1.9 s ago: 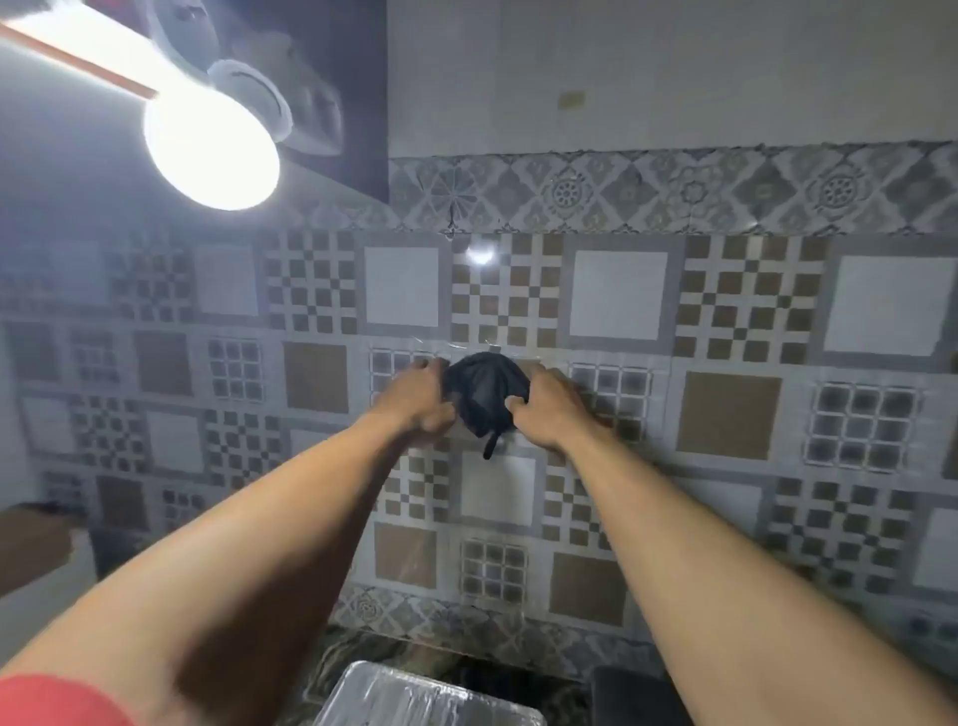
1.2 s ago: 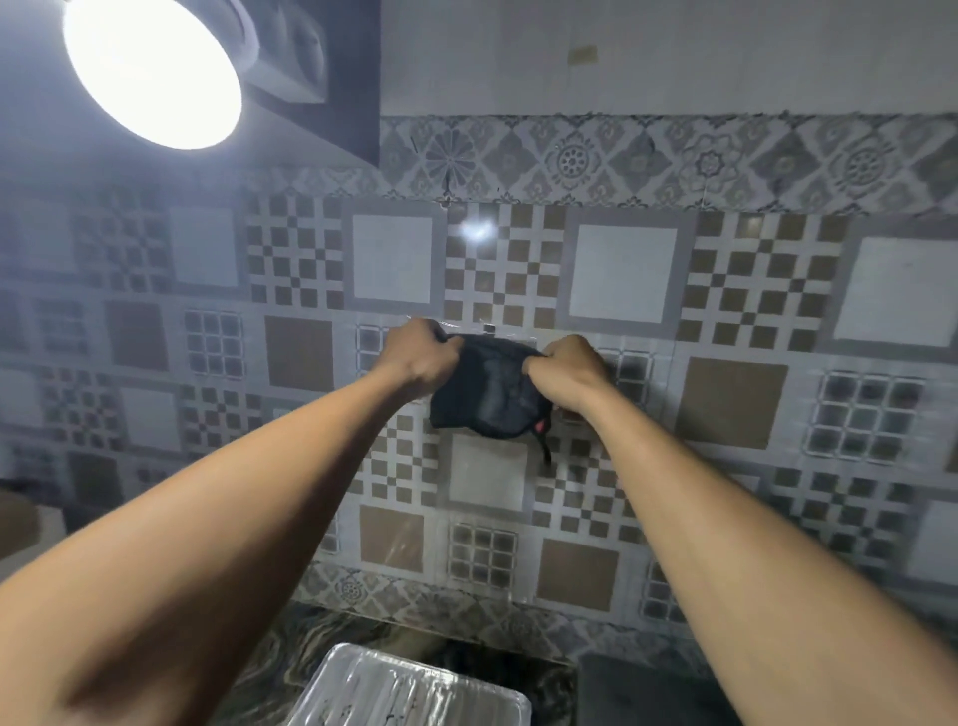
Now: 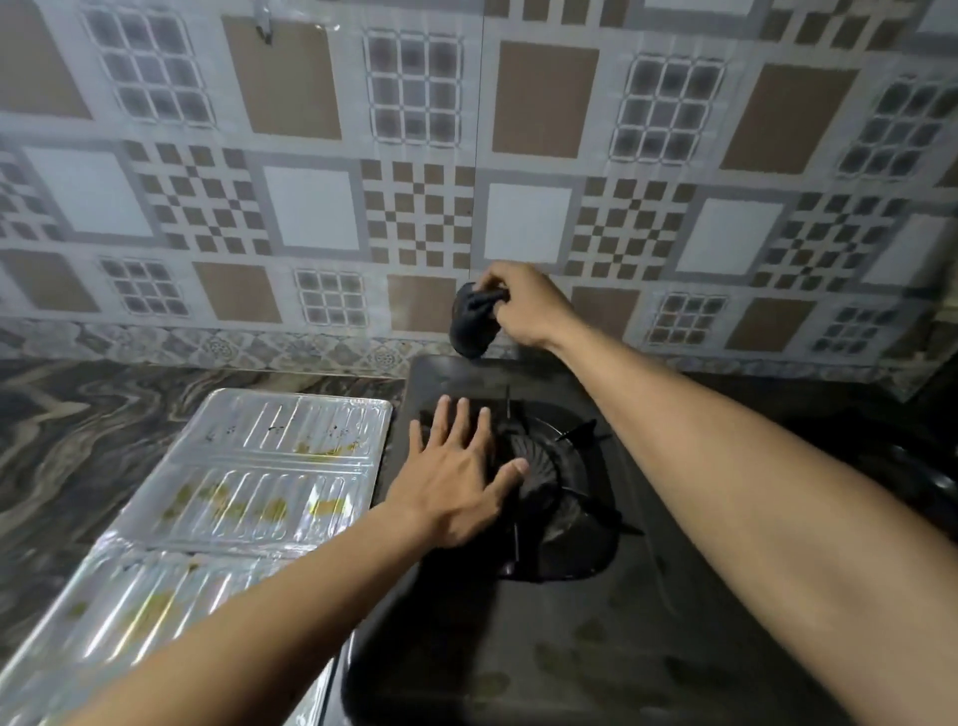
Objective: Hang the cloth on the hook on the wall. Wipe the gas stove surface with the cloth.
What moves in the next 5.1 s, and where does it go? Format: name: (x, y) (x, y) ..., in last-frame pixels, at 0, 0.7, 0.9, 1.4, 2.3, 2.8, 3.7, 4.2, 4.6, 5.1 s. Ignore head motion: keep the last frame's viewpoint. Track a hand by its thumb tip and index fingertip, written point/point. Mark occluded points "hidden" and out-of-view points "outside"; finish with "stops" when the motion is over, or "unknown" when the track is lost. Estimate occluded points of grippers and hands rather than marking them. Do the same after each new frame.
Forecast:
dark cloth with hanging loop: (474, 319) (437, 372) (435, 377) (516, 373) (595, 385) (693, 384) (629, 430) (682, 445) (769, 494) (656, 527)
left hand: (519, 458)/(485, 402) (521, 456)/(471, 401) (519, 452)/(473, 401) (519, 451)/(490, 402) (598, 432)/(542, 384) (588, 429)/(577, 381) (594, 431)/(583, 389) (592, 432)/(581, 388) (617, 442)/(579, 385) (610, 461)/(576, 408)
right hand: (508, 310)/(480, 301) (434, 369)/(433, 352) (436, 365)/(427, 360) (522, 368)/(491, 358) (603, 381)/(586, 355) (711, 396)/(699, 362) (633, 442)/(610, 412) (696, 472)/(674, 428) (781, 522)/(771, 478) (665, 556)/(643, 505)

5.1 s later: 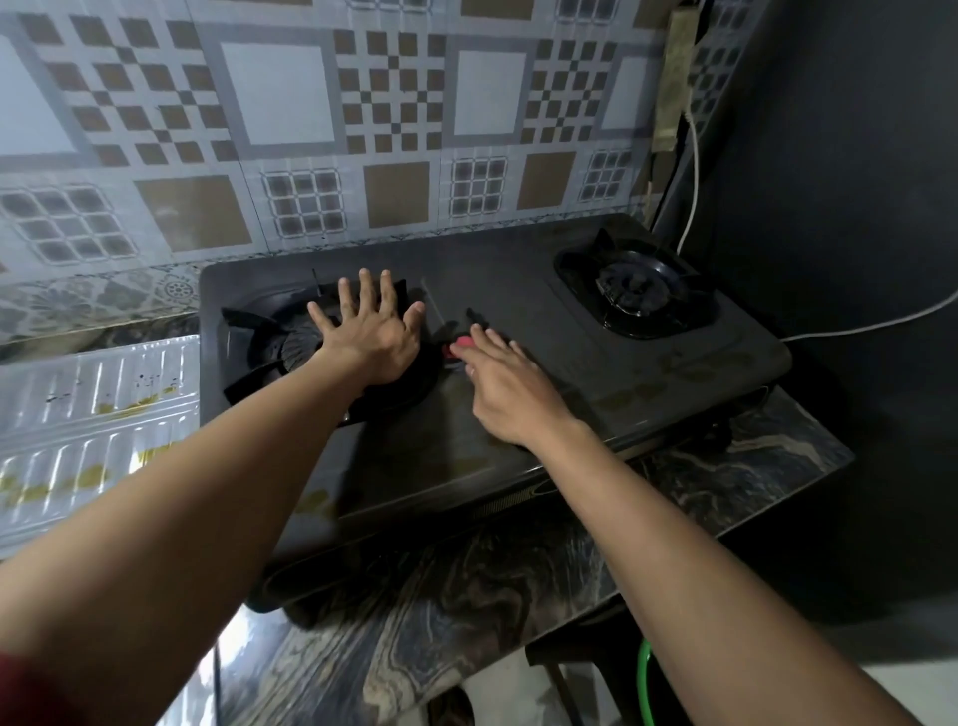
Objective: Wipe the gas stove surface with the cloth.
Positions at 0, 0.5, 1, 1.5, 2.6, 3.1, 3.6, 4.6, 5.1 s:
dark cloth with hanging loop: (467, 347) (461, 387) (545, 344) (572, 359) (740, 336) (747, 315) (712, 278) (618, 213) (560, 233)
left hand: (419, 306)/(383, 273) (430, 312)/(396, 279) (457, 319)/(407, 280) (519, 341)/(512, 322) (567, 338)/(546, 305) (557, 340)/(527, 296) (560, 341)/(523, 293) (549, 323)/(509, 274) (549, 326)/(509, 277)
right hand: (476, 366)/(455, 335) (486, 410)/(453, 372) (560, 367)/(544, 326) (580, 383)/(565, 347) (739, 357)/(738, 326) (757, 313)/(751, 299) (715, 278)/(701, 273) (628, 213)/(619, 204) (550, 218)/(541, 226)

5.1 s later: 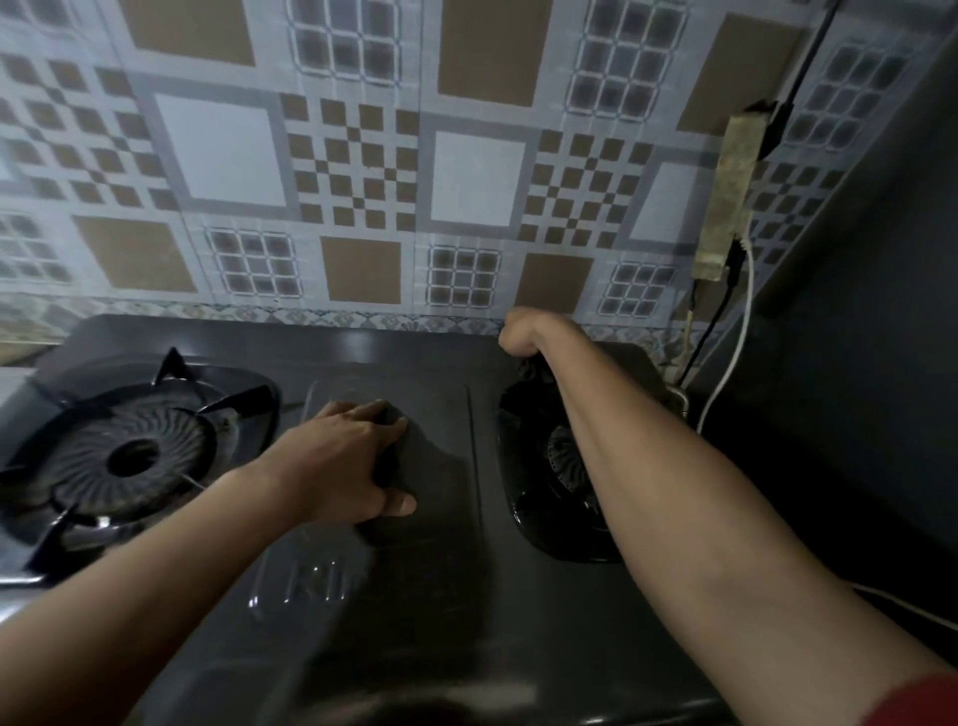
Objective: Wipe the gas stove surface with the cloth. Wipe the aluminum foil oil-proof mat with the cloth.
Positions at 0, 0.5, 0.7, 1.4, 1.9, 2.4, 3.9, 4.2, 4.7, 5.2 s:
dark cloth with hanging loop: (527, 359) (441, 354) (418, 370) (223, 563) (102, 628) outside outside hidden outside outside
left hand: (420, 502)/(413, 411) (408, 501)/(393, 427) (346, 458)/(348, 402) (54, 515)/(97, 441) (14, 541)/(94, 434) (47, 522)/(99, 428) unknown
right hand: (514, 339)/(508, 344) (456, 370)/(451, 337) (435, 379)/(417, 348) (218, 590)/(239, 531) (81, 652)/(150, 572) outside unknown

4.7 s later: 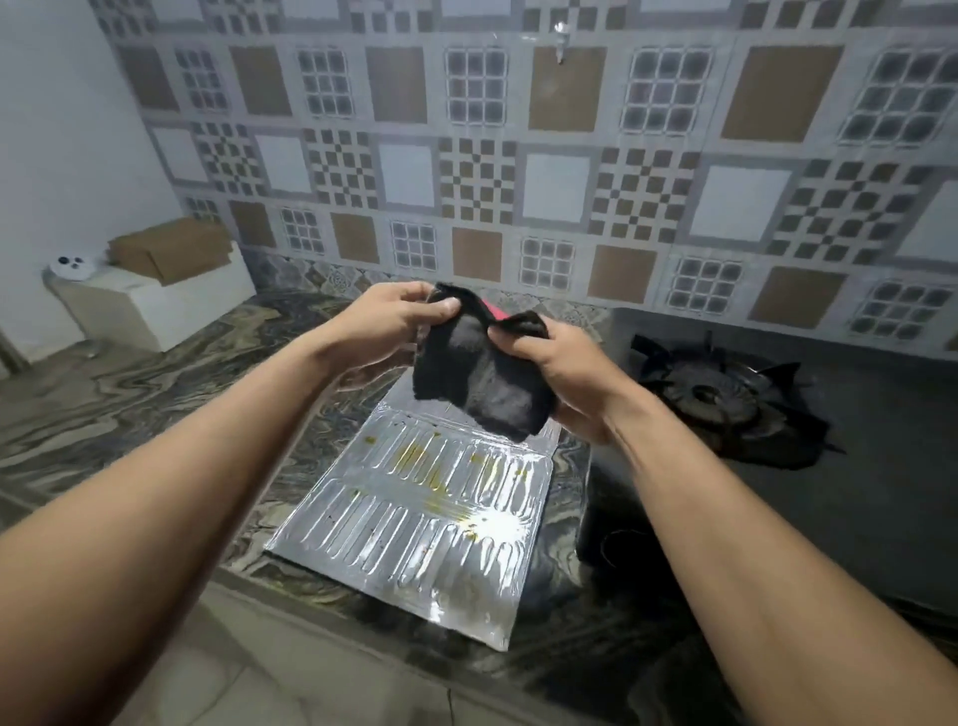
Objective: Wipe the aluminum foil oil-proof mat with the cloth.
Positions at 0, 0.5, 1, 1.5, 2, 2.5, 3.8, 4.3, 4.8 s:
dark cloth with hanging loop: (482, 364) (449, 353) (467, 362) (472, 366) (459, 364) (455, 359) (536, 382) (532, 392) (482, 375)
left hand: (457, 309)/(462, 312) (431, 318)/(434, 318) (446, 343)/(448, 339) (449, 356)/(446, 344) (410, 374)/(438, 330) (410, 374)/(439, 331) (408, 375)/(439, 332) (399, 389)/(433, 345) (398, 389)/(430, 341)
right hand: (491, 340)/(487, 336) (458, 327)/(464, 315) (479, 337)/(484, 336) (465, 349)/(478, 334) (438, 354)/(464, 337) (435, 349)/(449, 334) (523, 368)/(545, 359) (516, 377)/(539, 367) (464, 363)/(479, 351)

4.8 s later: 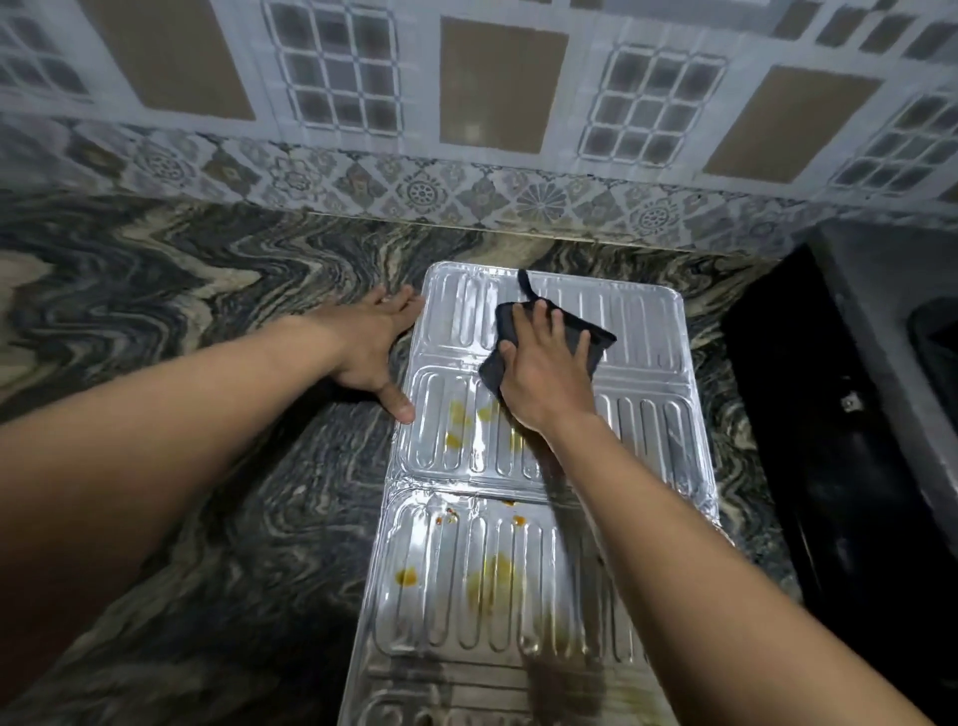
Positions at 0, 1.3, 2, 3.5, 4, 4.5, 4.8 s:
dark cloth with hanging loop: (542, 353) (536, 434) (656, 446) (503, 443) (489, 532) (518, 552) (554, 553)
left hand: (410, 424)/(422, 293) (417, 525)/(437, 361) (423, 527)/(439, 359) (393, 529)/(411, 353) (396, 527)/(412, 353) (397, 519)/(427, 421) (400, 516)/(428, 420)
right hand: (509, 339)/(520, 304) (503, 432)/(504, 382) (648, 463)/(636, 403) (462, 437)/(469, 389) (457, 542)/(446, 484) (481, 566)/(480, 499) (515, 561)/(523, 494)

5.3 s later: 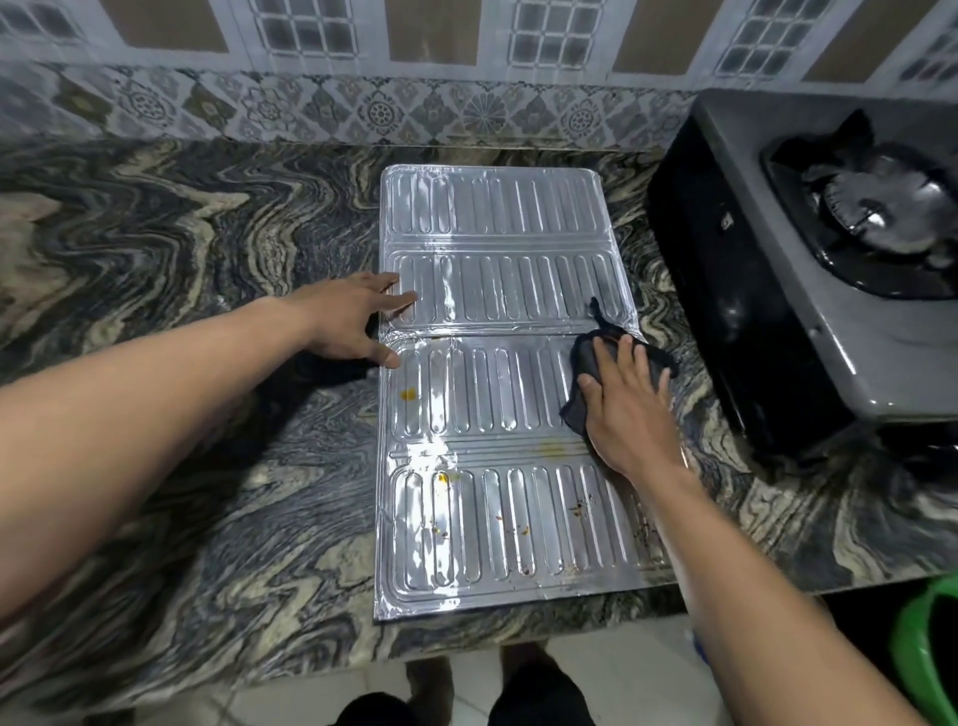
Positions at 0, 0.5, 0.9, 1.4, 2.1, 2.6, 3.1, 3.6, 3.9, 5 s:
dark cloth with hanging loop: (615, 383) (593, 382) (454, 380) (461, 484) (443, 363) (453, 368) (476, 464) (543, 440) (571, 430) (450, 535)
left hand: (397, 363)/(415, 288) (392, 350)/(416, 286) (390, 351)/(406, 284) (390, 349)/(405, 283) (389, 346)/(401, 282) (390, 346)/(402, 283) (390, 348)/(402, 284) (443, 499)/(437, 366) (430, 522)/(439, 374) (395, 483)/(427, 370)
right hand: (589, 375)/(604, 337) (566, 370)/(582, 336) (417, 380)/(413, 340) (432, 501)/(415, 455) (422, 378)/(419, 333) (437, 385)/(426, 341) (449, 483)/(430, 431) (518, 452)/(512, 405) (551, 443)/(549, 394) (416, 549)/(420, 485)

